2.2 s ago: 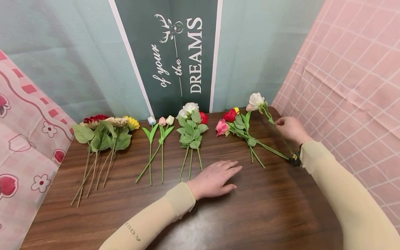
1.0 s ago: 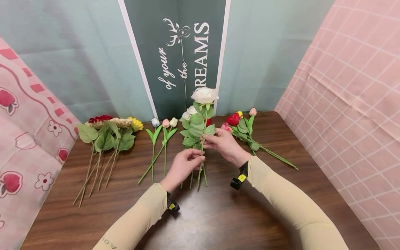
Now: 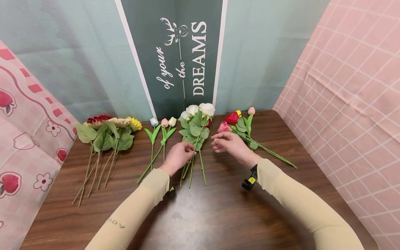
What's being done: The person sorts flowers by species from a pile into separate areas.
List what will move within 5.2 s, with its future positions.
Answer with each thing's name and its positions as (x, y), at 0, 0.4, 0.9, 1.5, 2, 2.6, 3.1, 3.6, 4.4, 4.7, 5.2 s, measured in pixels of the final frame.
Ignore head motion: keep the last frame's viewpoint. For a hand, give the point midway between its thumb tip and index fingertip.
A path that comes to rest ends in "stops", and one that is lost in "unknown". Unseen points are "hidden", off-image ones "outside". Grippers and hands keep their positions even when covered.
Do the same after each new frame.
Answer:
white rose: (200, 133) (200, 134) (206, 133) (208, 136) stops
pink rose: (251, 141) (251, 141) (251, 141) (251, 141) (251, 141) (253, 142) (262, 140) (260, 135) (218, 121) (210, 123) (209, 126)
left hand: (199, 152) (198, 156) (199, 157) (205, 158) (209, 155) (245, 183) (252, 189) (247, 182) (222, 161) (213, 161) (213, 163)
right hand: (217, 140) (219, 140) (221, 142) (223, 142) (236, 136) (268, 148) (280, 148) (275, 140) (220, 137) (213, 139) (212, 137)

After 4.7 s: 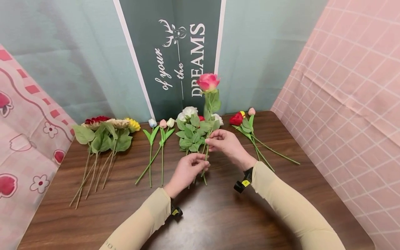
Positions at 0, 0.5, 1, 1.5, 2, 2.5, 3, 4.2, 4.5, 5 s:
pink rose: (209, 124) (207, 127) (209, 136) (211, 138) stops
red rose: (257, 140) (257, 140) (257, 140) (257, 140) (257, 140) (258, 138) (258, 134) (222, 124) (213, 130) (208, 132)
left hand: (212, 162) (211, 163) (201, 163) (208, 168) (229, 169) (257, 179) (257, 181) (218, 157) (213, 164) (207, 165)
right hand: (211, 140) (211, 138) (213, 142) (216, 144) (252, 132) (266, 142) (267, 139) (224, 130) (216, 134) (210, 138)

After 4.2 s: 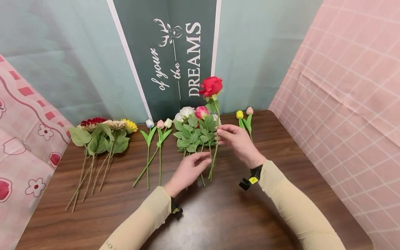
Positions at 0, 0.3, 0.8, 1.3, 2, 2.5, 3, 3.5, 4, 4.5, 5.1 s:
red rose: (218, 125) (209, 131) (204, 133) (201, 134) (209, 138) (214, 144) stops
yellow tulip: (244, 128) (244, 128) (244, 128) (244, 128) (244, 128) (244, 128) (251, 136) (257, 134) (266, 128) (238, 123) (183, 131)
left hand: (216, 158) (211, 165) (205, 166) (200, 159) (202, 161) (208, 161) (238, 179) (245, 189) (244, 187) (220, 160) (191, 157)
right hand: (221, 130) (213, 135) (207, 138) (218, 135) (241, 137) (260, 133) (257, 136) (267, 138) (271, 129) (239, 126) (188, 137)

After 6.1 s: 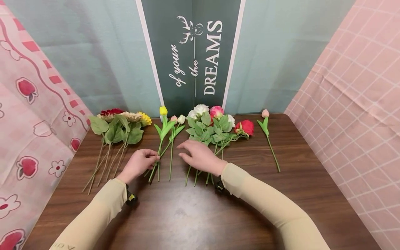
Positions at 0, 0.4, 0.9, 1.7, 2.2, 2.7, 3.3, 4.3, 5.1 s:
pink tulip: (268, 138) (268, 138) (268, 138) (268, 138) (271, 134) (273, 135) (281, 118) (211, 124) (173, 136)
left hand: (161, 158) (165, 157) (166, 155) (236, 158) (255, 180) (257, 182) (244, 166) (207, 156) (172, 158)
right hand: (182, 152) (183, 155) (193, 152) (276, 131) (274, 139) (276, 139) (276, 123) (211, 131) (191, 148)

